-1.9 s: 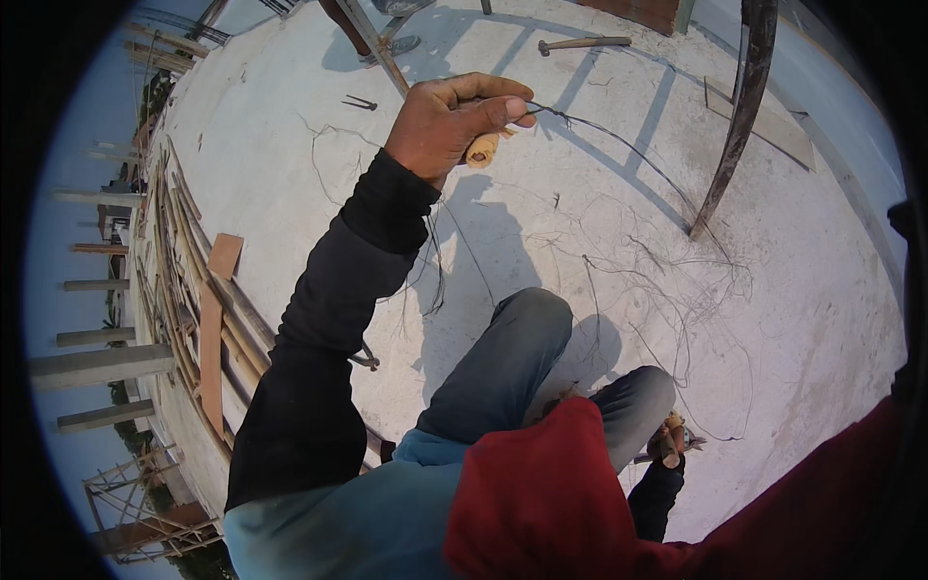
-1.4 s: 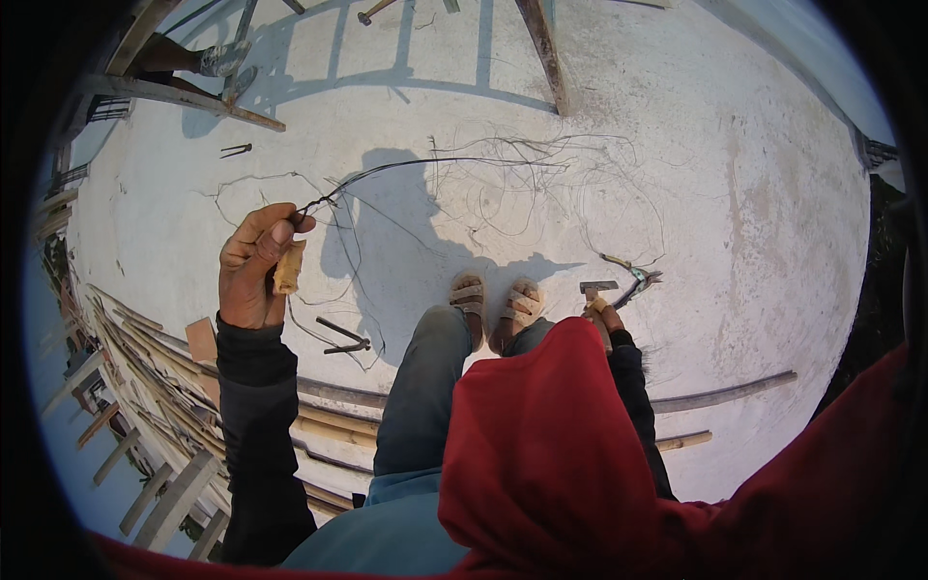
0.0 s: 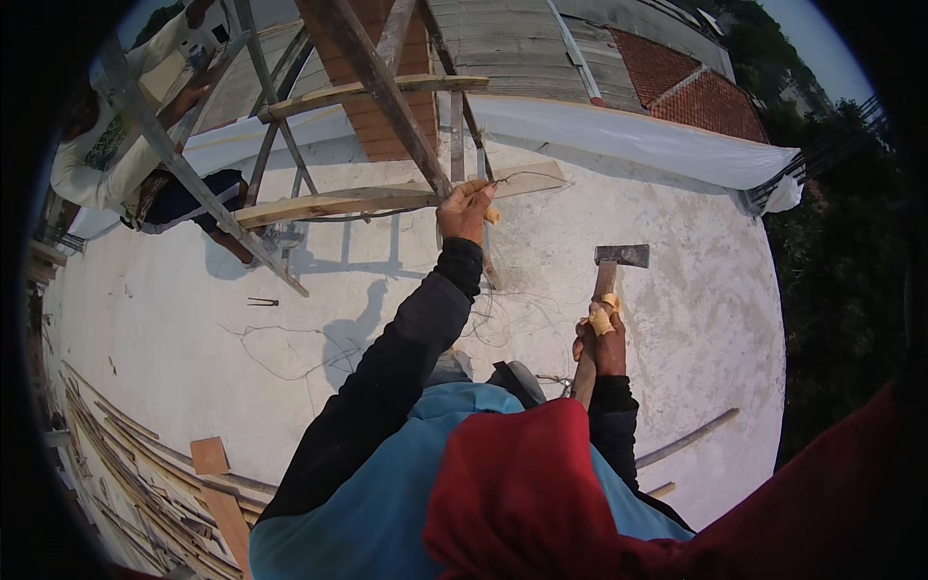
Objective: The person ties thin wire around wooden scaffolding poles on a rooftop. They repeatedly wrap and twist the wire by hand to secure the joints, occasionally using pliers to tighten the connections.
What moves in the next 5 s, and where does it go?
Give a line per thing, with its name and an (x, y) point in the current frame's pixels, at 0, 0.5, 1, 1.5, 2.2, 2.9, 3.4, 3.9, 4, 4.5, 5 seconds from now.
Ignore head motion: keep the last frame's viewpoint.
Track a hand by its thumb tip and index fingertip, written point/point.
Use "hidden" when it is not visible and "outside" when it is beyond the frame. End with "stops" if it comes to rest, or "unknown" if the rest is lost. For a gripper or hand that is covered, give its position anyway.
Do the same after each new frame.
hatchet with wooden handle: (600, 304) (585, 238) (559, 190) (519, 197) (516, 191) (514, 190) (511, 191) (510, 188) (512, 186) (507, 201) (505, 193)
thin twisted tie wire: (548, 175) (519, 161) (496, 150) (487, 166) (475, 188) (473, 192) (474, 196) (475, 190) (476, 188) (477, 205) (473, 203)
left hand: (490, 190)/(483, 181) (473, 187)/(469, 187) (479, 170)/(472, 170) (465, 203)/(461, 199) (473, 205)/(468, 207) (472, 204)/(464, 205) (470, 213)/(472, 207) (470, 213)/(473, 208) (472, 214)/(473, 208) (474, 209)/(463, 206) (468, 207)/(465, 209)
right hand: (595, 303)/(591, 308) (581, 251)/(583, 259) (555, 203)/(557, 206) (523, 215)/(521, 199) (519, 214)/(518, 196) (525, 212)/(526, 203) (524, 211)/(519, 191) (522, 213)/(516, 187) (523, 213)/(518, 187) (517, 222)/(514, 199) (516, 214)/(517, 199)

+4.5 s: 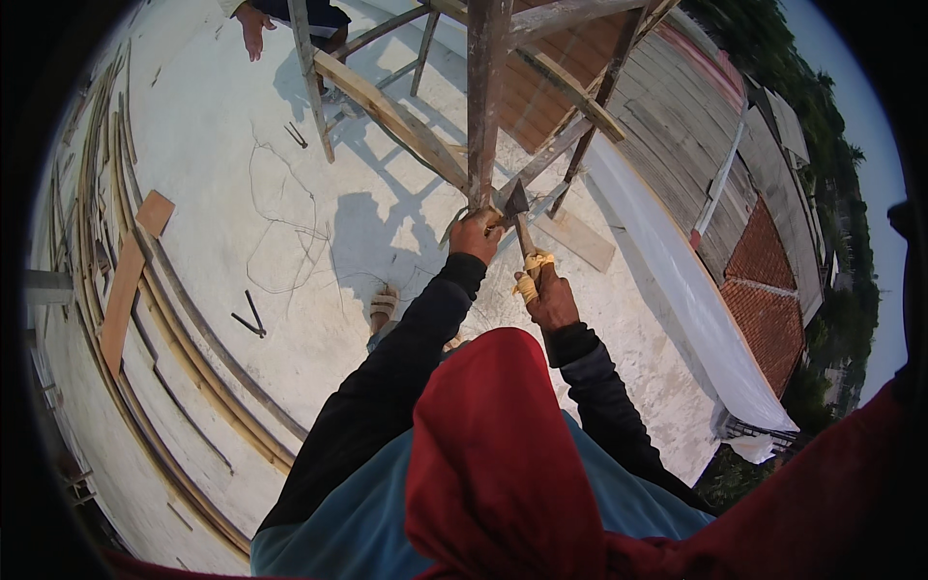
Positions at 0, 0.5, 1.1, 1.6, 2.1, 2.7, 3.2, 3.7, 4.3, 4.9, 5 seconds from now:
hatchet with wooden handle: (529, 251) (533, 244) (541, 241) (543, 240) (545, 214) (494, 210) (512, 213) (536, 238) stops
thin twisted tie wire: (505, 228) (505, 221) (512, 221) (515, 225) (515, 257) (457, 312) (438, 293) (392, 307) (341, 304) (348, 344) (357, 353)
left hand: (499, 228)/(493, 217) (497, 222)/(495, 221) (503, 220)/(498, 221) (499, 226)/(501, 221) (499, 262)/(496, 256) (446, 317)/(442, 313) (421, 285)/(421, 279) (344, 314)/(342, 306) (219, 289)/(220, 280) (249, 312)/(255, 309) (258, 320)/(262, 317)
right hand: (519, 276)/(537, 254) (523, 269)/(539, 257) (529, 267)/(544, 250) (532, 270)/(549, 251) (538, 249)/(557, 230) (512, 233)/(526, 218) (522, 244)/(545, 212) (444, 338)/(431, 317) (564, 371)/(563, 363) (500, 365)/(497, 357) (490, 357)/(487, 349)

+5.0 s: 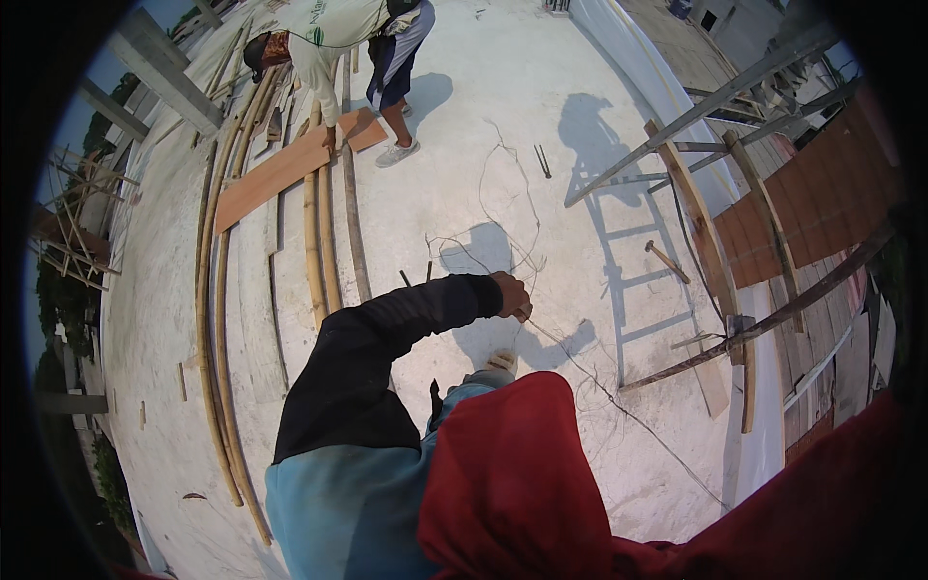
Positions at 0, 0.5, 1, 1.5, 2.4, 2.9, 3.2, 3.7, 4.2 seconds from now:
thin twisted tie wire: (612, 399) (598, 401) (586, 245) (522, 154) hidden hidden hidden hidden hidden
thin kinked tie wire: hidden hidden hidden hidden (593, 422) (593, 422) (593, 422) (586, 426) (609, 492)
left hand: (520, 316)/(521, 315) (491, 303)/(493, 300) (493, 109)/(499, 106) (449, 262)/(450, 254) (561, 279)/(561, 278) outside (570, 563)/(555, 562) (590, 484)/(580, 483) (591, 519)/(582, 529)
right hand: (716, 443)/(715, 438) (718, 460)/(717, 453) (723, 460)/(717, 452) (533, 281)/(541, 278) (410, 432)/(408, 432) (458, 492)/(455, 489) (490, 463)/(486, 461) (541, 458)/(533, 462) (604, 522)/(606, 519)

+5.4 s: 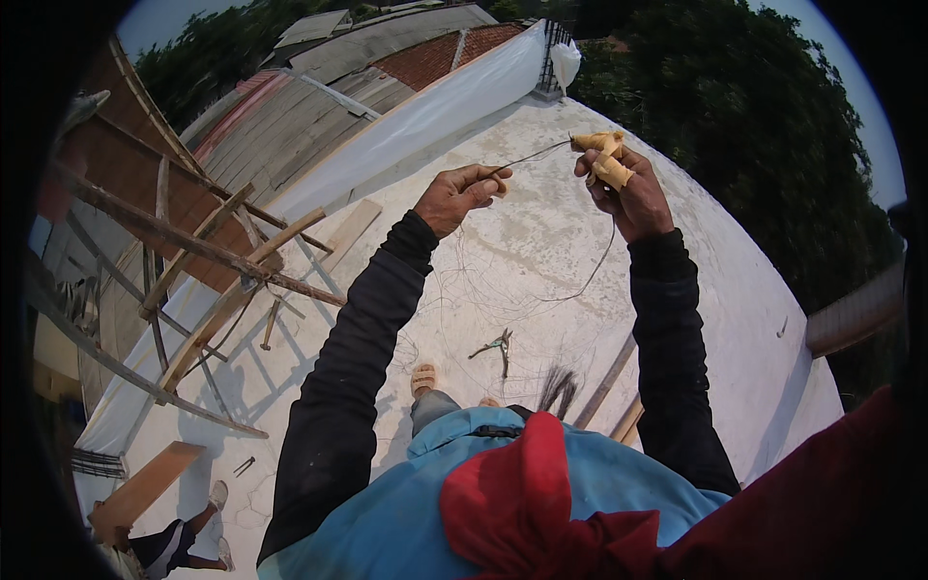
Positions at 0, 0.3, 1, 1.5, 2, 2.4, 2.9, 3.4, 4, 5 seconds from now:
thin kinked tie wire: (539, 152) (555, 175) (517, 191) (537, 154) (494, 188) (400, 214) (381, 264) (405, 246) (474, 230) (407, 214)
left hand: (496, 186)/(504, 181) (529, 208)/(534, 195) (444, 181)/(450, 180) (406, 199)/(410, 191) (358, 208)/(359, 203) (281, 259)/(281, 253) (238, 325)/(237, 326) (257, 306)/(253, 303) (245, 308)/(245, 299) (269, 417)/(272, 416)
right hand: (595, 148)/(580, 145) (607, 168)/(586, 163) (615, 221)/(605, 220) (688, 186)/(676, 182) (651, 197)/(648, 195) (607, 202)/(608, 197) (579, 217)/(579, 226) (610, 205)/(606, 212) (658, 216)/(655, 222) (562, 205)/(552, 208)

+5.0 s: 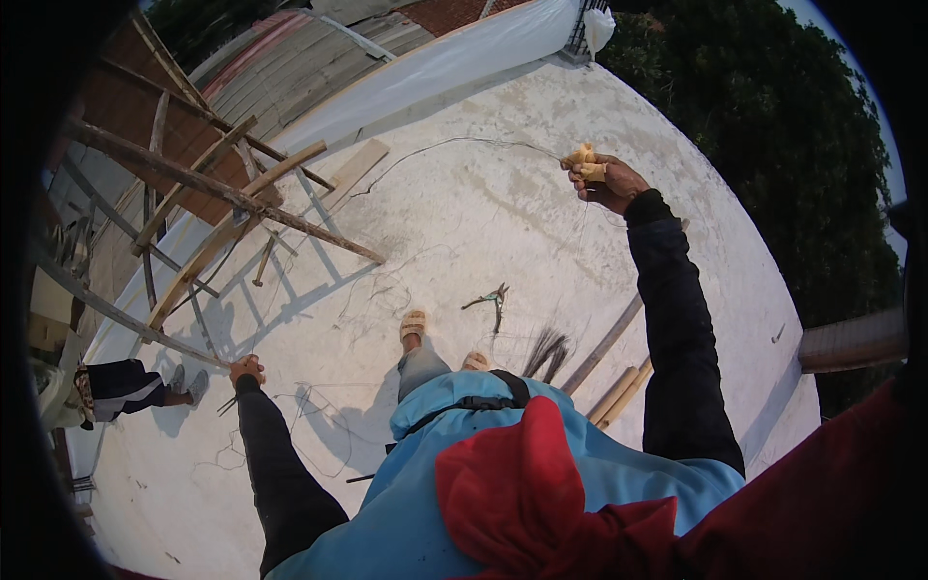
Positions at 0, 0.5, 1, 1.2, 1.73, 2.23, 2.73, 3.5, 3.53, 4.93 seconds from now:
thin kinked tie wire: (413, 154) (419, 246) (477, 236) (445, 221) (434, 224) (438, 236) (420, 250) (447, 271) (448, 267) (462, 232)
left hand: (252, 356)/(256, 355) (382, 282)/(369, 256) (442, 247)/(444, 249) (418, 240)/(423, 244) (405, 242)/(414, 248) (392, 246)/(395, 251) (406, 256)/(411, 257) (452, 286)/(455, 278) (452, 279)/(457, 274) (460, 229)/(453, 217)
right hand: (579, 162)/(568, 163) (492, 208)/(480, 212) (532, 190)/(524, 183) (574, 170)/(562, 162) (484, 242)/(468, 226) (510, 235)/(511, 228) (450, 278)/(448, 258) (483, 264)/(478, 255) (485, 260)/(478, 251) (467, 243)/(464, 240)

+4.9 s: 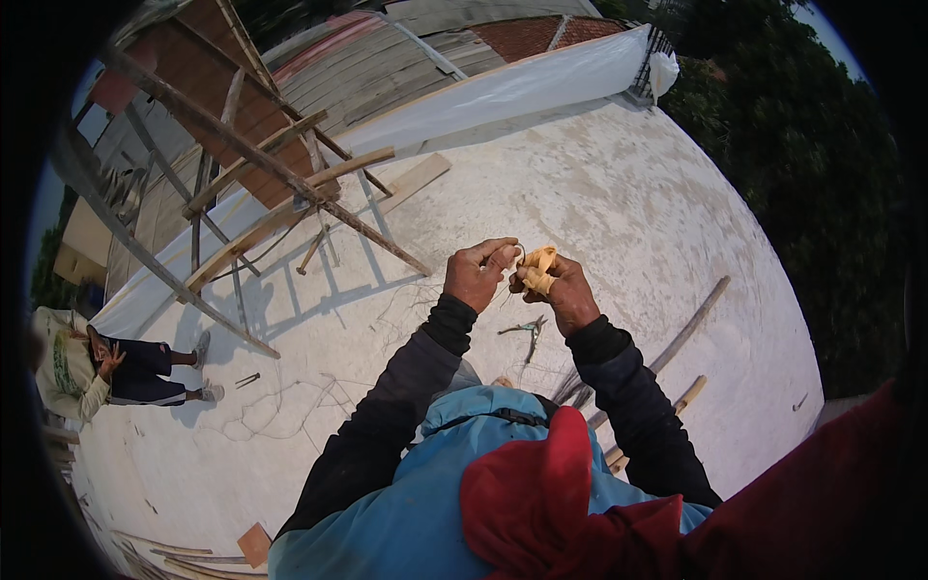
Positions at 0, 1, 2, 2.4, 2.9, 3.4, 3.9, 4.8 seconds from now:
thin kinked tie wire: (518, 258) (510, 265) hidden hidden (507, 288) (500, 288) (495, 315) (508, 300)
left hand: (517, 256)/(511, 243) (510, 283)/(508, 258) (486, 276)/(487, 281) (490, 269)/(483, 262) (504, 294)/(502, 291) (510, 301)/(489, 285) (492, 318)/(495, 314) (501, 313)/(511, 313)
right hand: (522, 270)/(518, 267) (529, 259)/(520, 252) (494, 266)/(490, 266) (502, 269)/(499, 271) (516, 286)/(513, 286) (510, 283)/(513, 285) (507, 303)/(504, 303) (518, 292)/(516, 295)

